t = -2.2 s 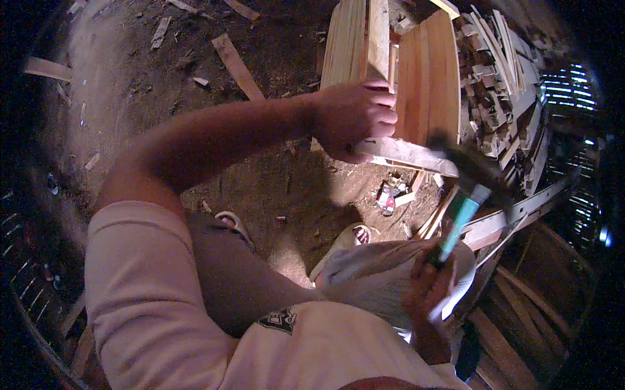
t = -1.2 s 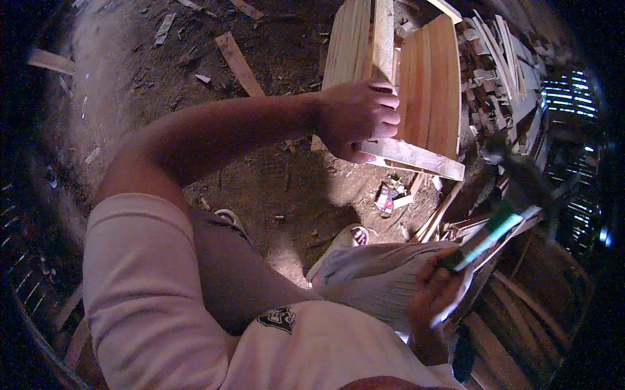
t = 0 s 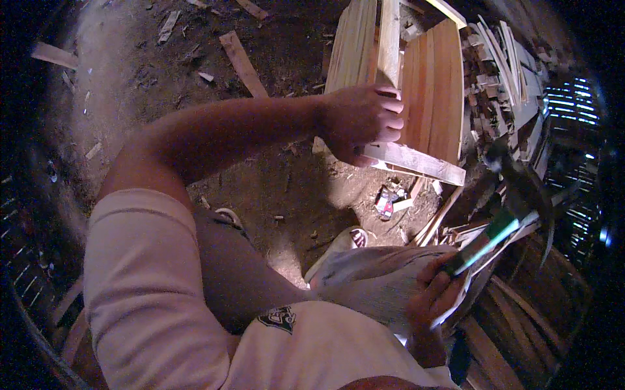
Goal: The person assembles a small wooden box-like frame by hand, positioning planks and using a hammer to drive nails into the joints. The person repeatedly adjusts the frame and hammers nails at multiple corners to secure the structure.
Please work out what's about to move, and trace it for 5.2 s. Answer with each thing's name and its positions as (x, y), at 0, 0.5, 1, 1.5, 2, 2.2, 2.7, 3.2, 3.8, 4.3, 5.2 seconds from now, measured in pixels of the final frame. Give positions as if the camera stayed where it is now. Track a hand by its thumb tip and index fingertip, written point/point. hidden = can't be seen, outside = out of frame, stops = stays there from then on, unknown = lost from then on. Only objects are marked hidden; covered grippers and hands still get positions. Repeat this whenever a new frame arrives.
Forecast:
green-handled claw hammer: (498, 227) (507, 181) (514, 183) (416, 179) (487, 214) (438, 181) (517, 225) (419, 180) (421, 165) (537, 264) (421, 170)
wooden box-like frame: (398, 88) (408, 90) (417, 94) (394, 90) (401, 96) (393, 89) (398, 94) (395, 93) (375, 80) (397, 96) (382, 83)
left hand: (370, 156)/(377, 133) (360, 172)/(388, 134) (410, 187)/(436, 164) (417, 162)/(411, 164) (433, 165)/(428, 170) (426, 157)/(421, 163) (431, 170)/(429, 171) (427, 173)/(427, 172) (431, 171)/(428, 173) (434, 164)/(429, 166) (428, 160)/(424, 165)
right hand: (427, 260)/(433, 247) (473, 239)/(471, 227) (480, 231)/(471, 220) (425, 239)/(423, 230) (433, 255)/(432, 245) (428, 245)/(430, 236) (459, 256)/(451, 246) (415, 241)/(421, 232) (431, 248)/(436, 241) (467, 257)/(460, 245) (424, 244)/(428, 236)

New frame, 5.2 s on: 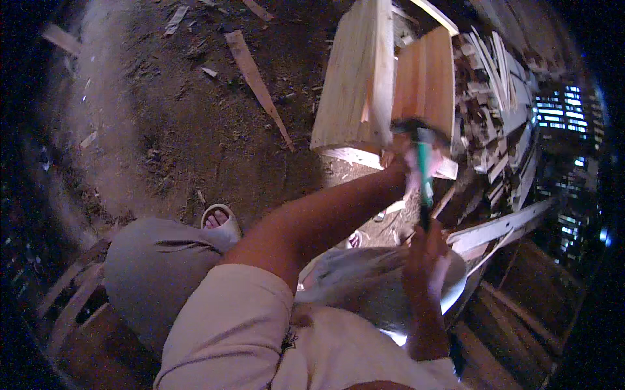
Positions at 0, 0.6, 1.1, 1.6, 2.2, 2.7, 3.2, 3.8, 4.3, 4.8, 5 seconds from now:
green-handled claw hammer: (425, 171) (439, 191) (416, 173) (503, 121) (463, 105) (466, 118) (464, 115) (466, 115) (465, 112) (469, 119) (469, 116)
wooden box-like frame: (391, 92) (405, 103) (398, 99) (419, 91) (388, 78) (398, 90) (405, 87) (405, 89) (402, 90) stops
left hand: (428, 166)/(425, 170) (441, 178)/(436, 181) (430, 173)/(428, 174) (438, 161)/(438, 136) (374, 31)/(355, 26) (375, 34)/(365, 32) (381, 33)/(367, 21) (389, 36)/(371, 17) (391, 24)/(373, 20) (390, 23)/(382, 25) (384, 19)/(370, 16)
right hand: (427, 239)/(430, 233) (426, 234)/(428, 231) (415, 230)/(419, 226) (487, 143)/(484, 154) (447, 121)/(447, 131) (448, 127)/(448, 136) (447, 127)/(451, 134) (449, 127)/(453, 134) (452, 127)/(455, 136) (462, 129)/(461, 135) (460, 128)/(458, 135)

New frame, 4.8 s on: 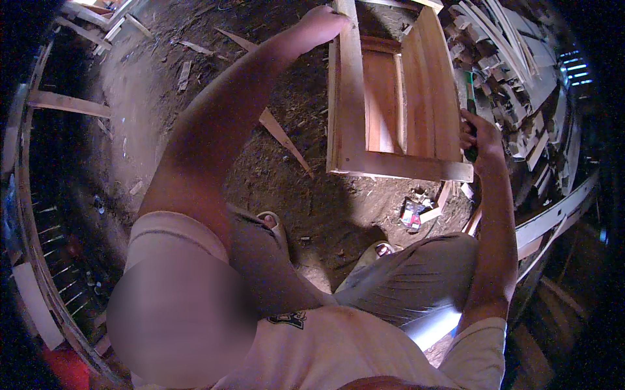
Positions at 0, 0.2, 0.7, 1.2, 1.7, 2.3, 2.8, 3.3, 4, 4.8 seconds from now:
green-handled claw hammer: (470, 96) (468, 92) (486, 104) (478, 110) (469, 117) (456, 113) stops
wooden box-like frame: (391, 93) (389, 92) (403, 88) (403, 88) (398, 91) (389, 90) (388, 88) (391, 92) (394, 91) (384, 89)
left hand: (348, 21)/(345, 25) (341, 19)/(329, 22) (426, 189)/(422, 154) (422, 178)/(419, 158) (416, 167)/(417, 149) (362, 50)/(339, 24) (353, 54)/(343, 26) (361, 57)/(351, 27) (368, 54)/(350, 19) (371, 51)/(357, 23)
right hand: (465, 109)/(465, 117) (462, 109)/(462, 118) (473, 117)/(473, 127) (454, 130)/(460, 141) (429, 182)/(455, 150) (423, 177)/(440, 153) (423, 177)/(441, 154) (427, 177)/(443, 156) (429, 175)/(445, 149) (433, 179)/(448, 150)

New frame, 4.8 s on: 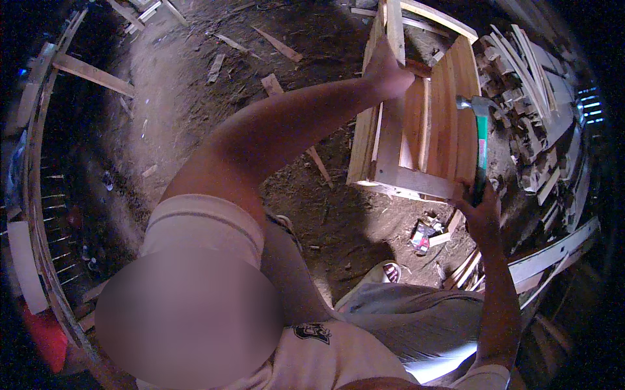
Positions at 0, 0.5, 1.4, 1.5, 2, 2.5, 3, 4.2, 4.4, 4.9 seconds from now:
green-handled claw hammer: (482, 144) (480, 142) (516, 147) (528, 156) (436, 286) stops
wooden box-like frame: (418, 112) (421, 112) (423, 112) (416, 111) (410, 117) (405, 122) (412, 103) (408, 115) (413, 132) (425, 146)
left hand: (410, 73)/(399, 45) (408, 74)/(394, 46) (439, 200)/(434, 177) (437, 194)/(433, 175) (428, 181)/(427, 163) (428, 188)/(431, 170) (423, 188)/(424, 171) (416, 207)/(424, 194) (431, 247)/(438, 222) (468, 106)/(472, 102)
right hand: (453, 204)/(469, 179) (448, 200)/(466, 178) (493, 196)/(500, 185) (511, 199)/(512, 196) (412, 289)/(405, 294) (442, 314)/(444, 311) (451, 316)/(454, 314) (446, 324)/(448, 324) (473, 323)/(477, 322) (550, 144)/(552, 136)

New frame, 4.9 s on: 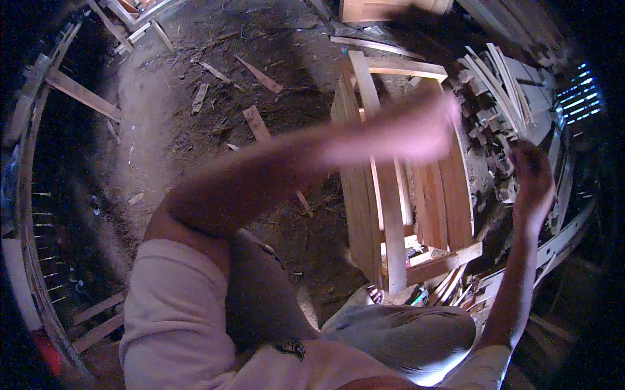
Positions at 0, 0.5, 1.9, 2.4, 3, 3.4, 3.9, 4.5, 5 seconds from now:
green-handled claw hammer: (419, 298) (419, 298) (419, 298) (419, 298) (419, 298) (419, 298) (419, 298) (464, 224) (496, 119)
small metal nail: hidden (355, 58) (348, 50) (345, 50) (337, 45) (333, 42) (327, 39) (335, 48) (332, 46)
left hand: (430, 129)/(434, 125) (339, 47)/(344, 43) (347, 54)/(347, 52) (346, 52)/(346, 48) (306, 33)/(307, 27) (296, 27)/(296, 23) (331, 46)/(330, 41) (342, 51)/(341, 46) (333, 46)/(331, 40)
right hand: (517, 153)/(519, 145) (362, 53)/(368, 46) (357, 53)/(359, 42) (514, 213)/(517, 205) (425, 255)/(433, 247) (420, 253)/(429, 243) (437, 262)/(446, 247) (462, 200)/(469, 173) (498, 140)/(506, 112)

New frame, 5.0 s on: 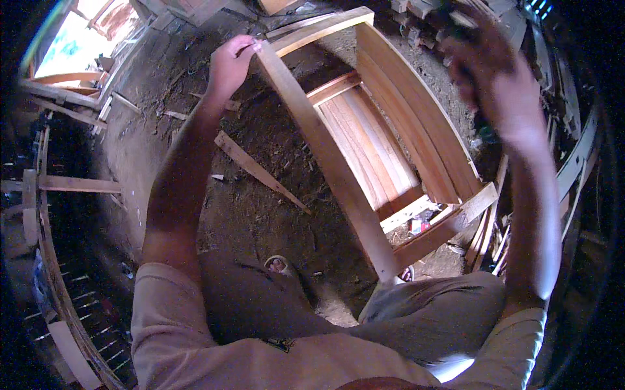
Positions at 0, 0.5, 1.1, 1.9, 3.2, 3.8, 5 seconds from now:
green-handled claw hammer: (457, 34) (411, 67) (417, 65) (342, 28) (311, 37) (322, 4) (337, 24)
wooden box-like frame: (371, 141) (371, 141) (371, 141) (371, 141) (371, 141) (371, 141) (363, 131)
small metal nail: (254, 45) (249, 45) (256, 45) (263, 45) (269, 45) stops
left hand: (254, 45)/(252, 40) (246, 45)/(244, 43) (256, 44)/(254, 40) (270, 47)/(267, 42) (266, 51)/(266, 45) (269, 50)/(267, 42) (314, 92)/(310, 80)
right hand: (454, 52)/(449, 14) (427, 101)/(427, 78) (425, 101)/(426, 76) (367, 65)/(357, 33) (332, 66)/(324, 42) (342, 58)/(335, 31) (350, 55)/(350, 49)

